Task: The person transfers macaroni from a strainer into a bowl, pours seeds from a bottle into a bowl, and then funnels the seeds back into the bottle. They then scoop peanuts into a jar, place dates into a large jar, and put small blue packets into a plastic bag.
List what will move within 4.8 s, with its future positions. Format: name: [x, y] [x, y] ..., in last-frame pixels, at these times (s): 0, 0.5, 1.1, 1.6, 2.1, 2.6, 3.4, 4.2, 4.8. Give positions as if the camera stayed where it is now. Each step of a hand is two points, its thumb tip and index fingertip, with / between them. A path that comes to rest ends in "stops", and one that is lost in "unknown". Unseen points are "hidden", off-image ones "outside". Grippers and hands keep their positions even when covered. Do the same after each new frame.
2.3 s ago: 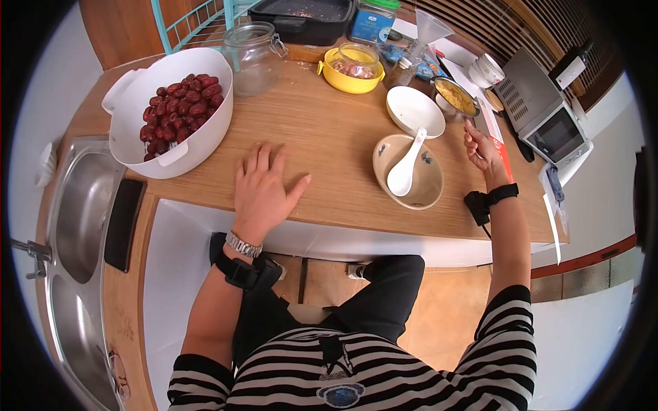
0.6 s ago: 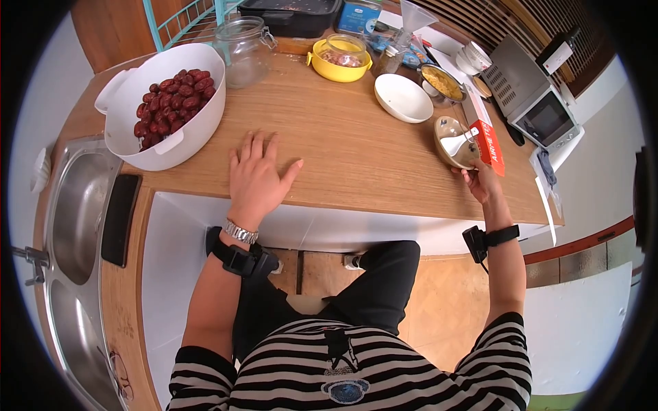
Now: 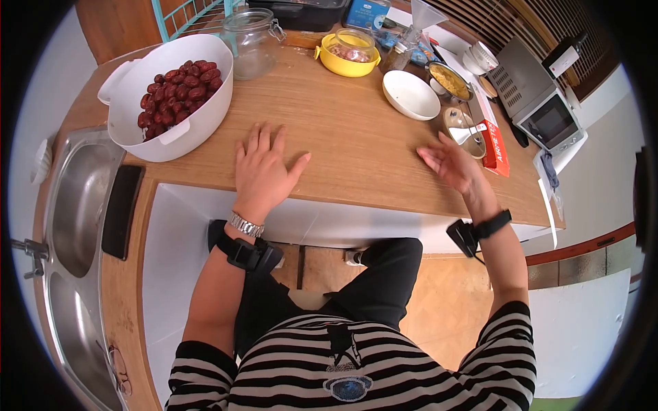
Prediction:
shallow white bowl: [411, 95] [412, 92] [374, 154] stops
swing-top glass bottle: [398, 55] [398, 55] [398, 55] [398, 55] [398, 55] [398, 55] [345, 76] [333, 69] [334, 70]
translucent plastic funnel: [424, 16] [424, 16] [424, 16] [424, 16] [424, 16] [424, 16] [373, 19] [352, 5] [417, 48]
left hand: [303, 156]/[279, 128] [303, 156]/[279, 128] [302, 156]/[276, 129] [305, 156]/[281, 125] [326, 98]/[311, 91] [324, 104]/[309, 91] [347, 96]/[315, 59] [342, 94]/[318, 69] [342, 95]/[314, 69]
right hand: [441, 133]/[429, 143] [418, 112]/[411, 108] [405, 167]/[398, 171] [412, 149]/[409, 158] [449, 74]/[446, 82] [400, 30]/[411, 37] [343, 52]/[350, 54] [368, 21]/[371, 11] [437, 60]/[417, 56]

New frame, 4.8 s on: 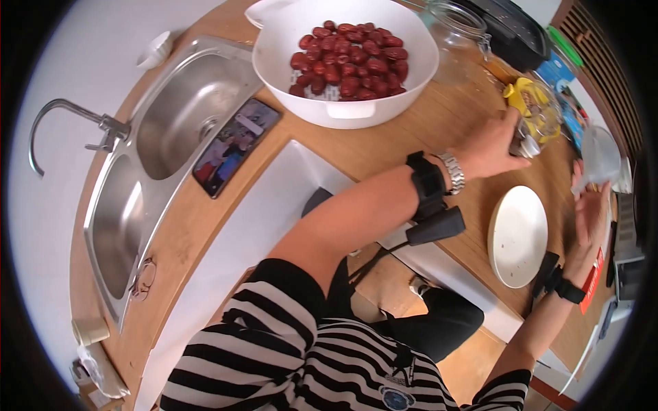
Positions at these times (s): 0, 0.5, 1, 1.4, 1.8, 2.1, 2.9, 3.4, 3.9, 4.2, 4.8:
swing-top glass bottle: [528, 132] [534, 134] [540, 141] [540, 143] [541, 144] [524, 124] [497, 187] [493, 187] [498, 187] [503, 185] [515, 183]
translucent plastic funnel: [598, 157] [577, 191] [553, 196] [497, 155] [563, 189] [556, 174] [574, 194] [580, 203] [581, 207] stops
left hand: [525, 164]/[512, 119] [523, 165]/[511, 123] [524, 167]/[512, 121] [530, 170]/[519, 126] [524, 164]/[514, 125] [523, 155]/[517, 116] [485, 208]/[510, 175] [478, 200]/[508, 178] [483, 188]/[520, 177] [488, 184]/[527, 176] [505, 175]/[541, 180]
right hand: [606, 181]/[592, 161] [588, 206]/[577, 189] [567, 198]/[557, 184] [501, 120]/[495, 119] [570, 199]/[565, 193] [564, 194]/[558, 183] [569, 188]/[560, 176] [570, 192]/[564, 181] stops

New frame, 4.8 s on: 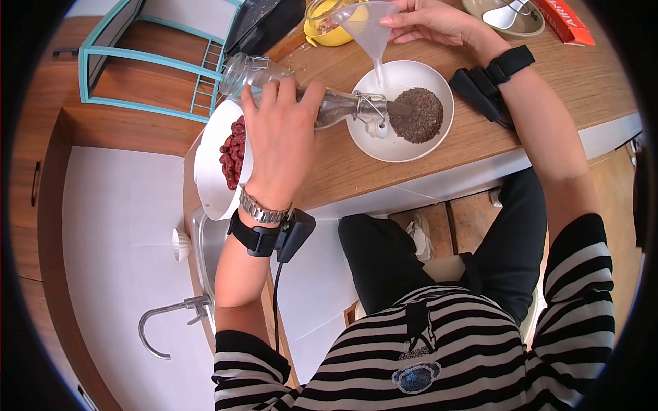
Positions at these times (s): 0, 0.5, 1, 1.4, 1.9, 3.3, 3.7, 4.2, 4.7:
swing-top glass bottle: [327, 107] [321, 101] [318, 96] [311, 91] [306, 89] [327, 45] stops
translucent plastic funnel: [370, 28] [370, 28] [370, 28] [371, 29] [371, 28] outside outside [262, 3] outside
left hand: [301, 125]/[318, 85] [296, 107]/[315, 79] [284, 109]/[312, 69] [283, 96]/[311, 66] [275, 98]/[305, 64] [354, 55]/[335, 38] stops
right hand: [386, 20]/[375, 24] [386, 22]/[376, 23] [386, 23]/[377, 23] [387, 24]/[377, 25] [386, 23]/[376, 24] outside outside [276, 8]/outside outside

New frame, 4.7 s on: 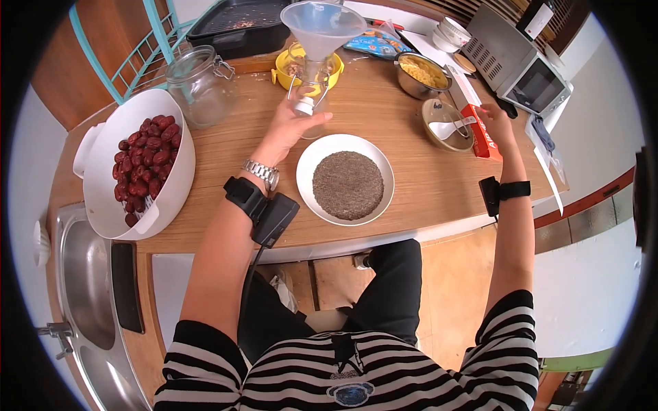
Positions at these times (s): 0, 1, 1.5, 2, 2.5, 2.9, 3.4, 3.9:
white soup spoon: [450, 127] [478, 130] [461, 130] [391, 166] [389, 165] [411, 125] [381, 5] [349, 7]
left hand: [331, 117]/[315, 91] [332, 116]/[315, 88] [331, 117]/[308, 83] stops
right hand: [476, 108]/[481, 106] [494, 113]/[493, 113] [512, 124]/[504, 119] [416, 152]/[412, 154] [428, 145]/[420, 147] [461, 105]/[451, 106] outside outside

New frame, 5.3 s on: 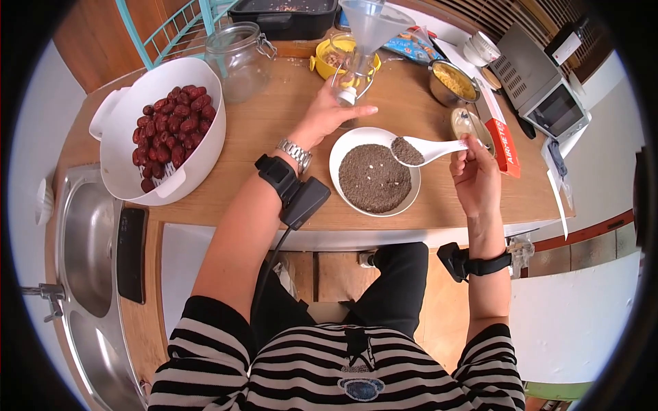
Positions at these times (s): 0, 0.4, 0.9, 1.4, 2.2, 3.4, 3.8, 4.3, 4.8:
white soup spoon: [427, 150] [482, 44] [422, 4] [445, 127] [409, 165] [471, 8] [431, 161] [406, 182] [462, 103]
right hand: [475, 136]/[463, 137] [528, 48]/[517, 47] [467, 5]/outside [489, 132]/[480, 124] [451, 157]/[440, 158] [526, 42]/[511, 27] [467, 164]/[459, 157] [444, 174]/[434, 174] [512, 101]/[498, 99]

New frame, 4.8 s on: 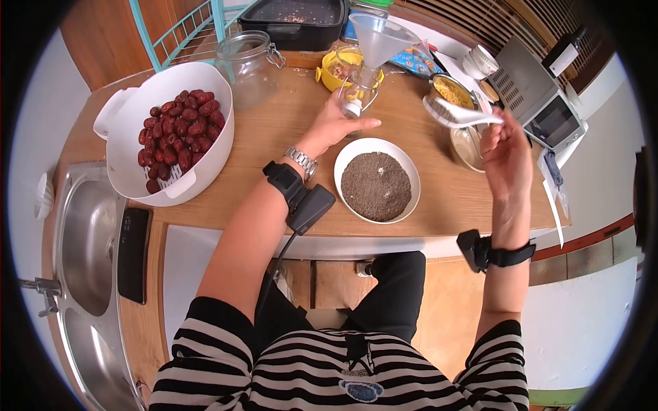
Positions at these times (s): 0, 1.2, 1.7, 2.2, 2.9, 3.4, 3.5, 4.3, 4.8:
white soup spoon: [461, 116] [425, 162] [401, 189] [457, 121] [465, 21] [425, 176] [423, 181] [434, 148] [438, 23]
right hand: [508, 114]/[495, 112] [460, 170]/[452, 162] [436, 182]/[425, 182] [506, 120]/[491, 114] [518, 56]/[504, 39] [459, 179]/[450, 172] [457, 184]/[449, 178] [483, 143]/[468, 139] [498, 33]/[483, 29]

